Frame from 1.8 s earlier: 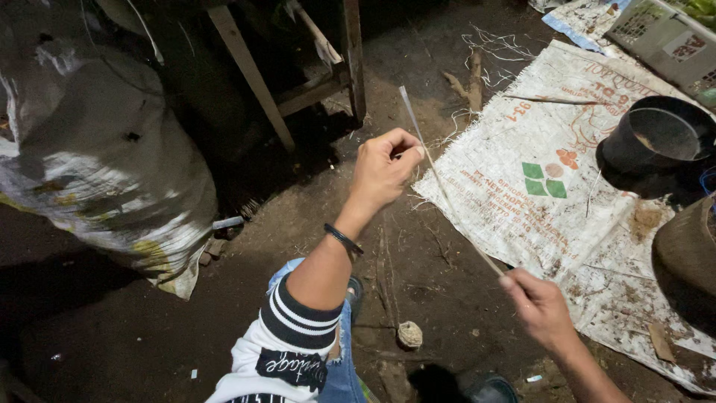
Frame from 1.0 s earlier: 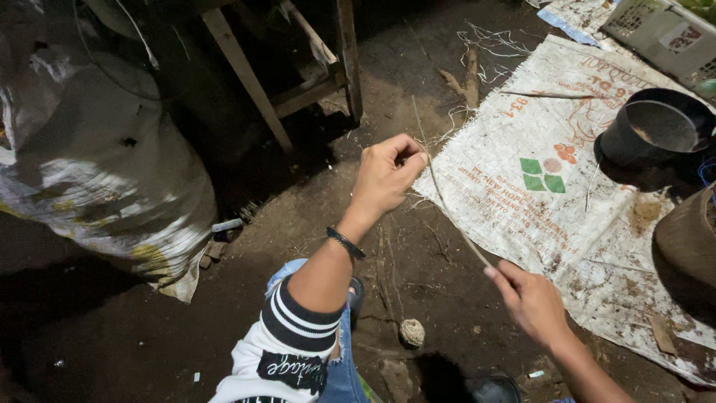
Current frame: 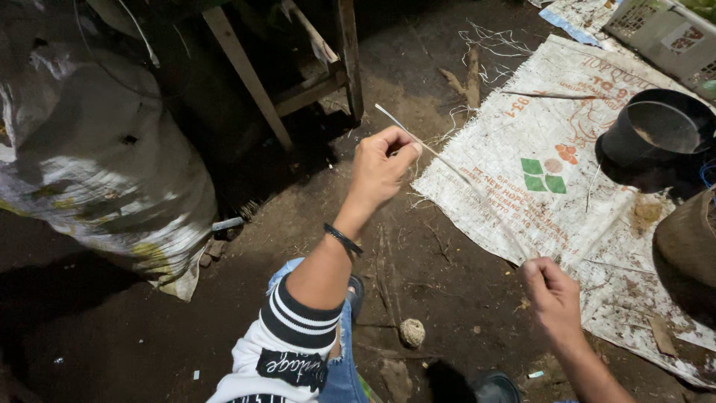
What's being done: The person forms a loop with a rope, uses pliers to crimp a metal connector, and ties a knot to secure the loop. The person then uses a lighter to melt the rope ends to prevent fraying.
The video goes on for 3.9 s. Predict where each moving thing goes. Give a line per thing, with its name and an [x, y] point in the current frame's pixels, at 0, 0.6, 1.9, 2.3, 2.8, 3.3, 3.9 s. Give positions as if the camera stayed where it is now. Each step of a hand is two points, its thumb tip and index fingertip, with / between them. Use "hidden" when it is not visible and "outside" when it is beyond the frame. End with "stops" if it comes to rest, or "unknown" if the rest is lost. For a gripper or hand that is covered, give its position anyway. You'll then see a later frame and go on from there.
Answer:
thin twine-wrapped wire: [480, 194] [480, 187] [483, 186] [456, 219] [471, 198] [483, 185] [476, 197]
right hand: [529, 266]/[520, 278] [531, 263]/[521, 276] [534, 259]/[525, 271] [503, 275]/[512, 285] [529, 270]/[521, 272] [532, 257]/[522, 262] [521, 263]/[513, 264]

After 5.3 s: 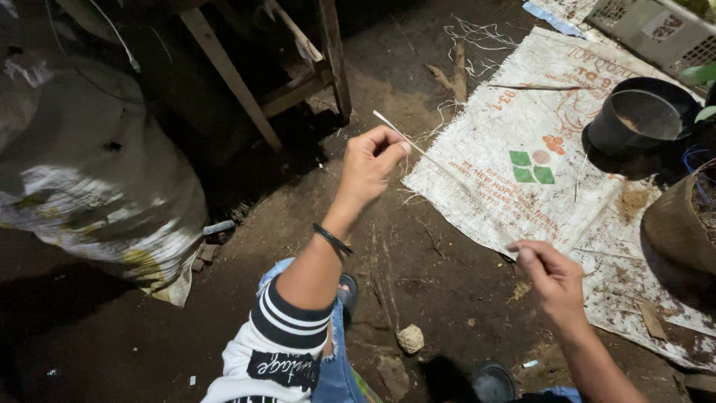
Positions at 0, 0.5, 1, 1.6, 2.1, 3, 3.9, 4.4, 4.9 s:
thin twine-wrapped wire: [465, 189] [467, 190] [447, 208] [448, 212] [463, 188] [444, 206] [467, 187] [456, 203] [442, 216]
ball of twine: [411, 338] [411, 338] [417, 338] [421, 340] [421, 340] [421, 340] [421, 340] [426, 345] [430, 348]
right hand: [523, 253]/[510, 249] [511, 247]/[507, 247] [500, 255]/[495, 247] [496, 260]/[489, 256] [511, 247]/[503, 241] [493, 259]/[491, 249] [504, 246]/[495, 242] [497, 252]/[493, 244] [491, 266]/[483, 254]

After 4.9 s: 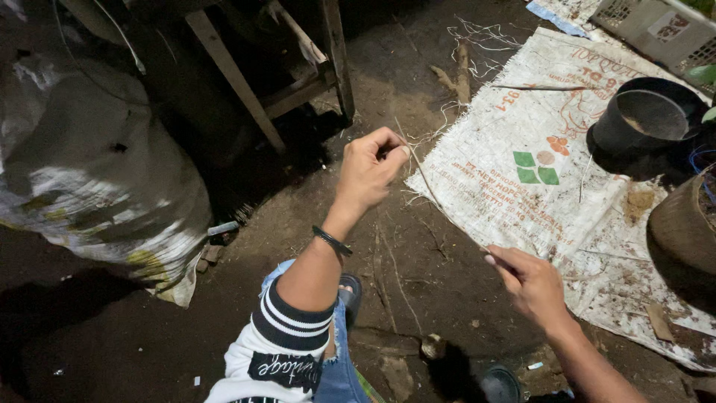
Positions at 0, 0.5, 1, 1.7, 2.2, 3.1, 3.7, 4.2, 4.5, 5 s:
thin twine-wrapped wire: [445, 215] [461, 196] [476, 186] [472, 188] [475, 186] [462, 201] [480, 181] [457, 194] [441, 208] [462, 193]
ball of twine: [433, 347] [435, 346] [435, 350] [432, 374] [424, 369] stops
left hand: [404, 149]/[403, 154] [395, 141]/[393, 146] [403, 145]/[403, 148] [404, 144]/[403, 145] [409, 152]/[411, 154] [402, 145]/[400, 148] [400, 144]/[401, 144] [400, 148]/[400, 150] [389, 136]/[388, 141] [391, 135]/[390, 140]
right hand: [494, 265]/[486, 253] [513, 255]/[505, 244] [517, 246]/[508, 238] [518, 251]/[509, 243] [512, 244]/[503, 237] [504, 269]/[494, 260] [516, 239]/[506, 236] [493, 253]/[489, 244] [493, 269]/[484, 261] [506, 258]/[498, 248]

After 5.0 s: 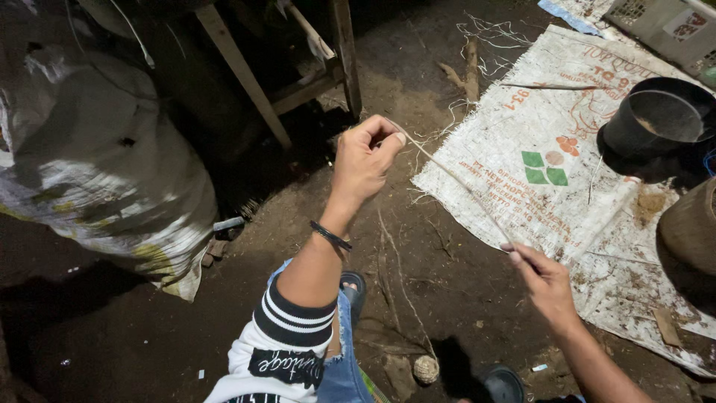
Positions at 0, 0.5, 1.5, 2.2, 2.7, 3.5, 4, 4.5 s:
thin twine-wrapped wire: [471, 194] [478, 188] [480, 184] [465, 191] [480, 185] [461, 190] [486, 185] [479, 187]
right hand: [514, 260]/[506, 250] [515, 253]/[507, 242] [527, 251]/[521, 241] [522, 264]/[513, 254] [529, 255]/[524, 242] [523, 267]/[511, 259] [527, 257]/[516, 249] [523, 259]/[516, 249]

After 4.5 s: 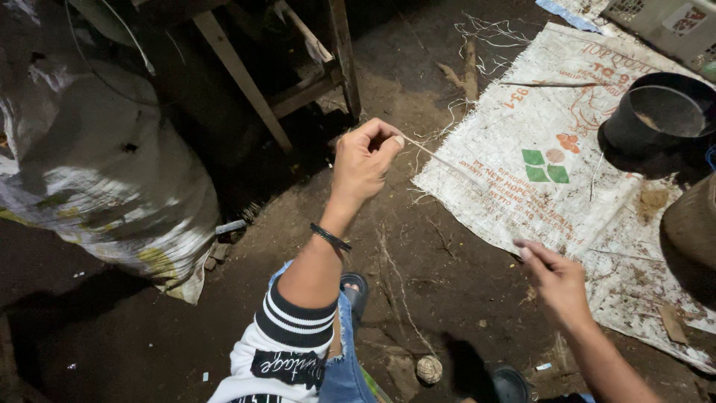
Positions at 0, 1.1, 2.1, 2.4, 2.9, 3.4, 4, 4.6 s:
thin twine-wrapped wire: [479, 184] [455, 200] [451, 218] [470, 189] [453, 208] [470, 197] [449, 222] [455, 238]
left hand: [398, 139]/[398, 143] [393, 137]/[392, 140] [387, 130]/[387, 131] [396, 138]/[397, 140] [393, 138]/[394, 140] [388, 131]/[389, 133] [384, 131]/[389, 131] [394, 134]/[397, 134]
right hand: [525, 255]/[518, 246] [511, 260]/[510, 250] [508, 273]/[503, 273] [520, 258]/[518, 254] [509, 267]/[510, 268] [526, 260]/[519, 260] [494, 273]/[493, 267] [475, 277]/[475, 275]

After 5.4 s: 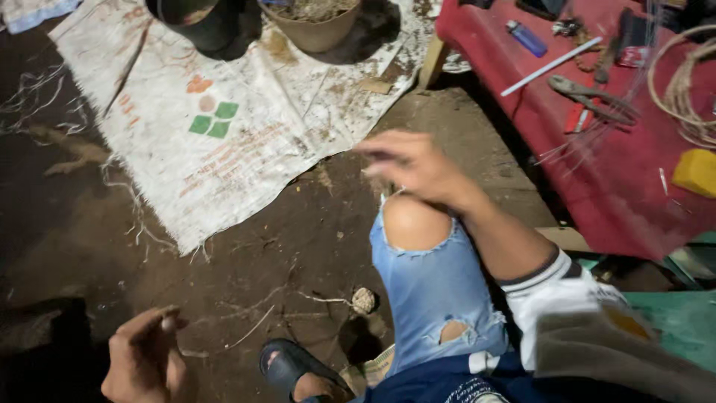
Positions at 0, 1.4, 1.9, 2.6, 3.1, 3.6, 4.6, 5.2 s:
thin twine-wrapped wire: [251, 330] [155, 367] [178, 329] [204, 287] [202, 286] [202, 290] [205, 293] [224, 297]
metal pliers: [590, 98] hidden [288, 192] [182, 314] [169, 326] [170, 328] [183, 326] [222, 330]
left hand: [166, 322]/[166, 315] [121, 322]/[106, 319] [155, 318]/[146, 313] [193, 301]/[189, 296] [195, 300]/[191, 295] [195, 301]/[192, 296] [194, 307]/[192, 303] [211, 311]/[206, 308]

